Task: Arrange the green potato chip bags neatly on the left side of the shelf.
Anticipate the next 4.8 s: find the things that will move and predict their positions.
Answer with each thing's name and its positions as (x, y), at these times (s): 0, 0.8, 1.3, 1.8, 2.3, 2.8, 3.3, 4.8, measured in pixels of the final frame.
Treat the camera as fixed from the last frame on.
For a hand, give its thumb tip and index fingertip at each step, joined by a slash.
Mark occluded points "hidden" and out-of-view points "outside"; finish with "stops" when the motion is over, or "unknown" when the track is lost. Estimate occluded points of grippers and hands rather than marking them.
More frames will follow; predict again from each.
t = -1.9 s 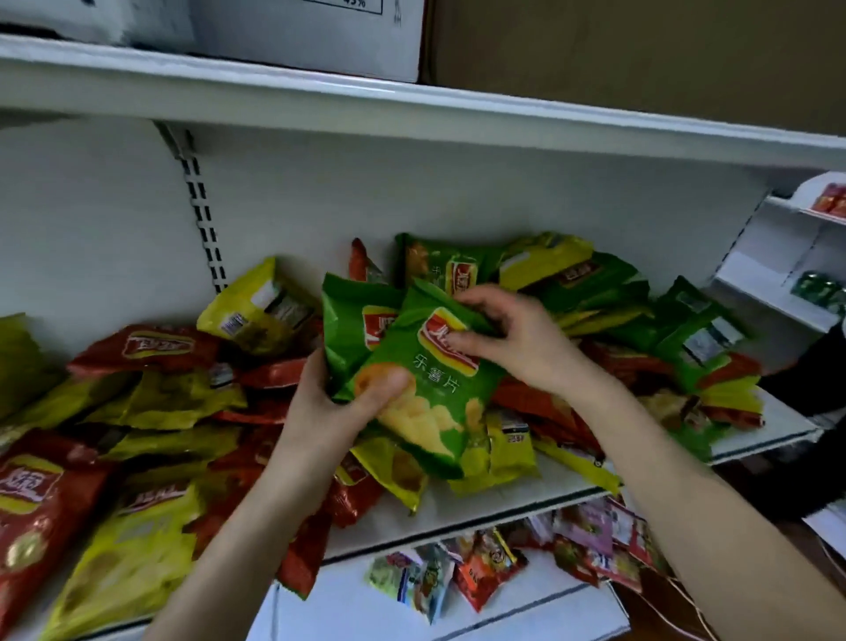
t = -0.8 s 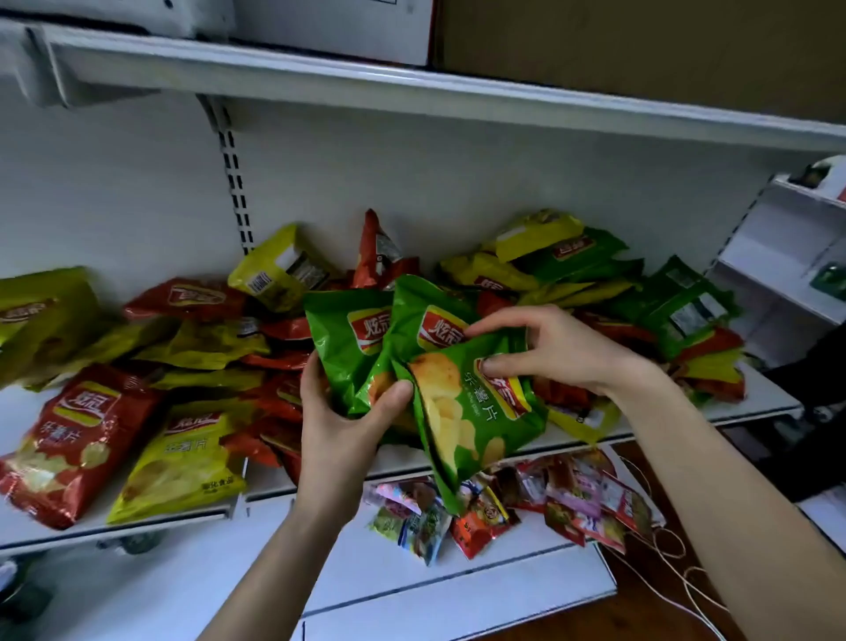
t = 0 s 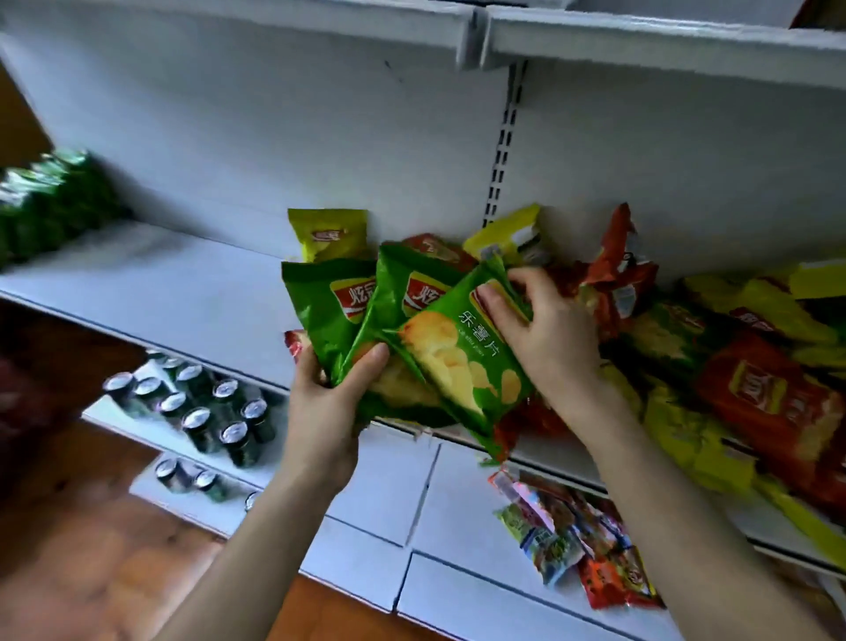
green chip bag: (330, 307) outside outside outside outside outside outside (61, 179)
green chip bag: (407, 293) outside outside outside outside outside (78, 192) outside
green chip bag: (465, 350) (45, 312) (1, 230) (137, 179) (152, 206) (124, 185) (92, 162) (92, 162)
left hand: (384, 354)/(362, 324) outside outside outside outside outside outside (44, 274)/(60, 269)
right hand: (478, 281)/(500, 276) (36, 218)/(53, 217) outside/(19, 233) (126, 207)/(136, 197) (138, 225)/(152, 216) outside/(1, 162) (116, 216)/(137, 202) (121, 211)/(132, 204)

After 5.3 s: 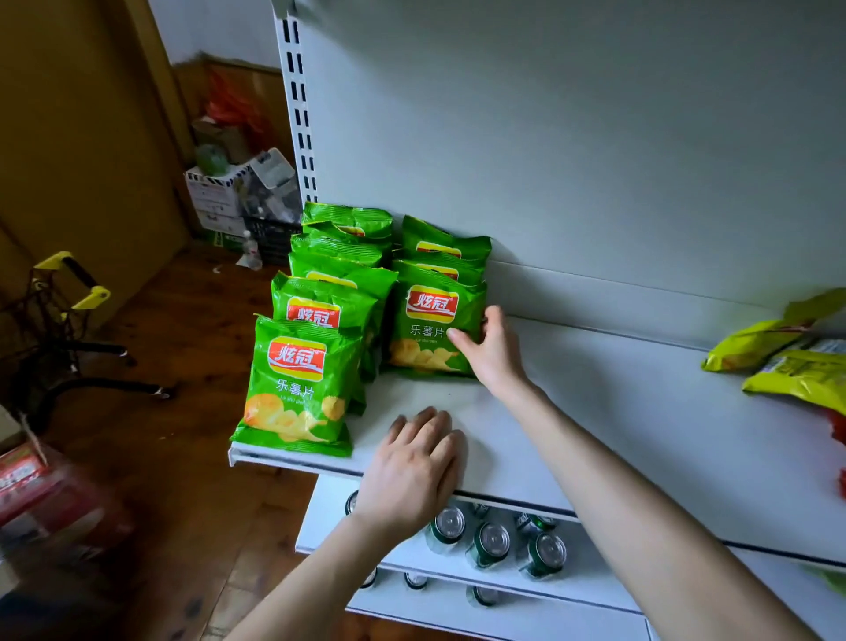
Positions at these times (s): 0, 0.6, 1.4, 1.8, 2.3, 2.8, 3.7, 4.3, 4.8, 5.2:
left hand: (456, 450)/(449, 445) (510, 464)/(497, 461) outside outside outside outside outside outside outside outside
right hand: (449, 330)/(475, 323) (624, 382)/(631, 380) outside outside outside outside outside outside outside outside

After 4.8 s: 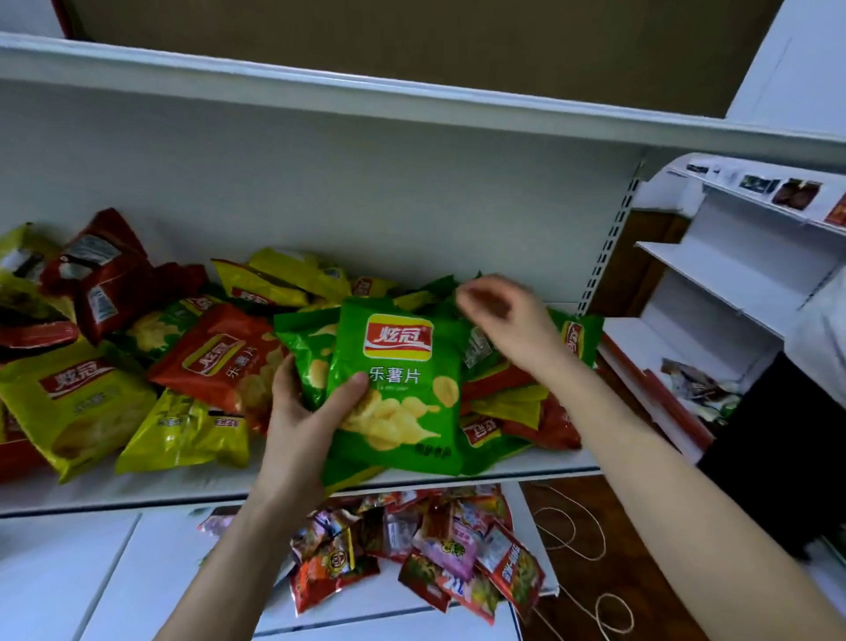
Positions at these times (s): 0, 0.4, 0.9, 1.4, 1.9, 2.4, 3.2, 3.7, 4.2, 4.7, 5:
green chip bag: (307, 350) (268, 361) (321, 359) (271, 358) (236, 344) outside outside outside hidden hidden hidden
green chip bag: (399, 386) (367, 389) (384, 350) (320, 348) (285, 334) (43, 359) outside outside outside hidden hidden
green chip bag: (478, 346) (475, 315) (452, 389) (389, 385) (357, 362) (141, 383) outside outside outside outside outside
green chip bag: (440, 288) (440, 288) (440, 288) (453, 288) (453, 241) (209, 307) outside outside outside outside outside
left hand: (363, 379)/(307, 337) (333, 386)/(261, 350) (399, 373)/(301, 342) (349, 391)/(254, 337) (315, 367)/(230, 323) (86, 395)/outside outside outside outside unknown
right hand: (456, 298)/(453, 288) (495, 306)/(510, 287) (481, 363)/(478, 323) (454, 263)/(467, 283) (486, 221)/(481, 223) (292, 326)/(285, 333) outside outside outside outside outside

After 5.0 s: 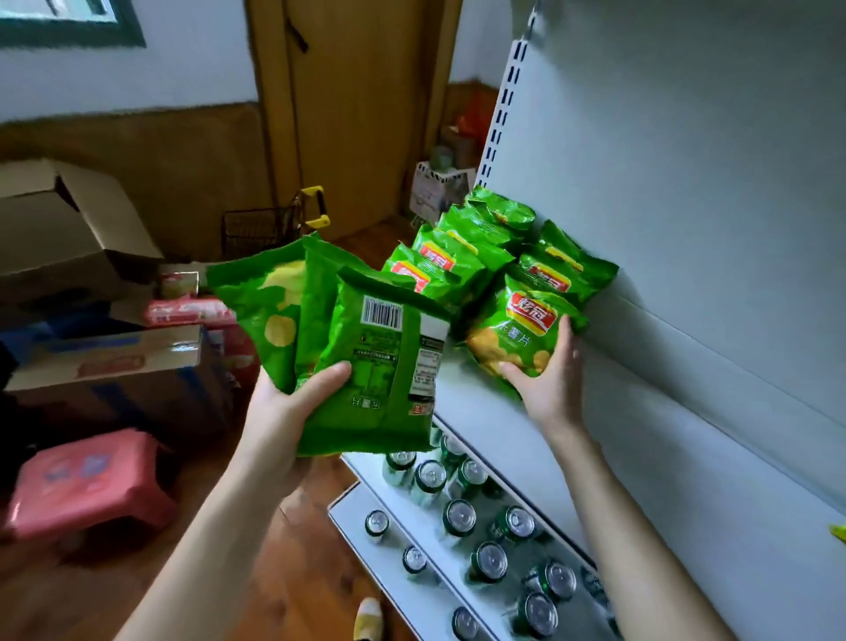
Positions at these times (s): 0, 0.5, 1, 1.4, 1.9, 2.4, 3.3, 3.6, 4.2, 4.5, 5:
green chip bag: (264, 307) (252, 218) (265, 198) (290, 203) (364, 221) (322, 191) (347, 195) (386, 222) (339, 195) (272, 193) (258, 206)
green chip bag: (321, 291) (303, 218) (314, 205) (338, 210) (406, 241) (382, 239) (406, 242) (453, 245) (405, 228) (358, 239) (336, 250)
green chip bag: (377, 367) (349, 294) (334, 283) (359, 285) (407, 295) (466, 302) (459, 332) (441, 338) (488, 278) (520, 327) (478, 344)
green chip bag: (521, 333) (492, 311) (481, 297) (480, 301) (364, 172) stops
left hand: (365, 383)/(341, 338) (304, 276)/(320, 264) (281, 262)/(326, 258) (322, 268)/(353, 260) (393, 289)/(395, 250) (354, 242)/(358, 223) (379, 240)/(390, 236) (409, 290)/(425, 264) (379, 238)/(387, 234) (327, 258)/(321, 231) (311, 270)/(308, 245)
right hand: (501, 363)/(563, 314) (492, 361)/(553, 313) (490, 341)/(553, 298) (485, 351)/(555, 304) (395, 234)/(446, 252) (509, 283)/(506, 263) (496, 327)/(497, 298) (462, 307)/(472, 275) (556, 308)/(558, 305) (583, 315)/(579, 314) (536, 321)/(569, 325)

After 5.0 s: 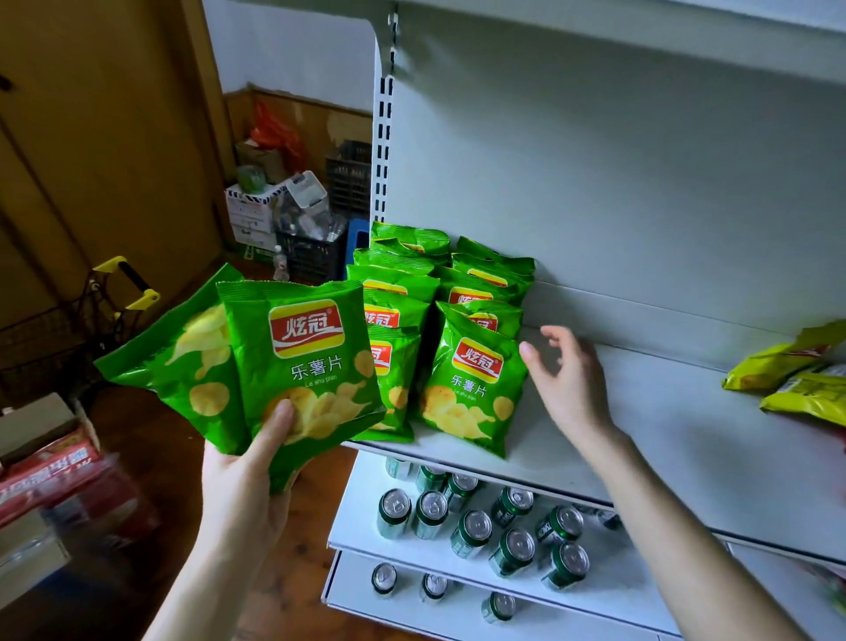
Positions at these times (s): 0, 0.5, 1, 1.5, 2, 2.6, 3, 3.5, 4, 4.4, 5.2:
green chip bag: (182, 363) (221, 356) (271, 349) (295, 383) (308, 417) (399, 429) (485, 526) (600, 370) (560, 311) stops
green chip bag: (304, 367) (337, 365) (386, 364) (480, 386) (465, 389) (480, 384) (480, 384) (480, 384) (480, 384) (480, 384) (457, 383)
green chip bag: (471, 383) (467, 356) (477, 318) stops
left hand: (289, 405)/(274, 379) (316, 401)/(306, 373) (364, 406)/(361, 373) (314, 411)/(309, 390) (324, 455)/(329, 422) (391, 470)/(394, 433) (495, 529)/(469, 415) (597, 387)/(551, 364) (515, 408)/(499, 397) (507, 411)/(500, 384) (369, 395)/(364, 339)
right hand: (520, 343)/(539, 332) (472, 420)/(466, 375) (455, 378)/(471, 329) (486, 413)/(530, 357) (475, 412)/(521, 360) (449, 458)/(467, 414) (540, 500)/(524, 470) (615, 394)/(620, 376) (573, 321)/(591, 312) (581, 327)/(608, 314) (446, 412)/(501, 352)

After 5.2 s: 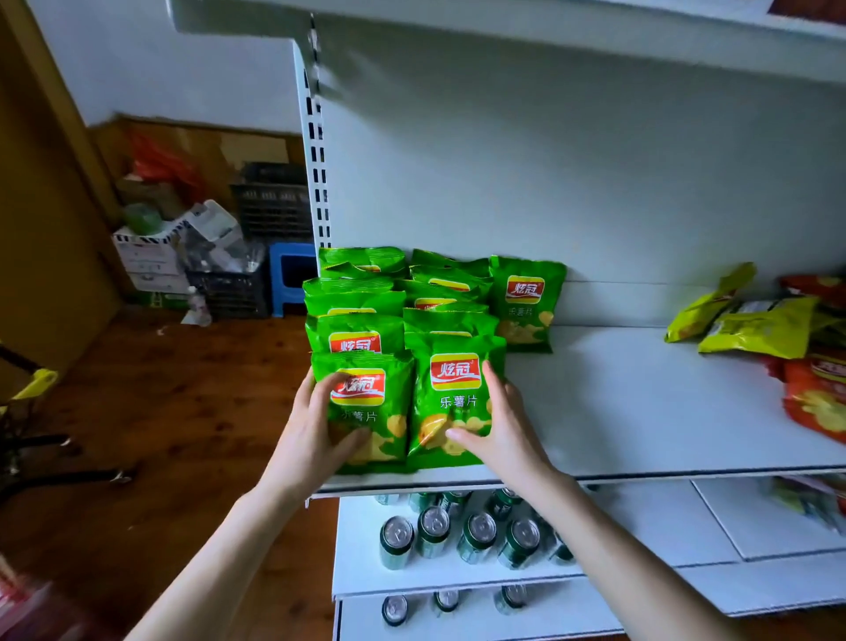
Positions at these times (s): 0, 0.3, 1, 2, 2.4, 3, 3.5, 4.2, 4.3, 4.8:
green chip bag: (455, 400) (454, 402) (493, 407) hidden hidden hidden hidden hidden hidden hidden
left hand: (360, 434)/(342, 377) (364, 431)/(346, 376) (736, 479)/(707, 463) outside outside outside outside outside outside outside
right hand: (446, 431)/(485, 358) (448, 435)/(486, 358) (801, 381)/(799, 378) outside outside outside outside outside outside outside

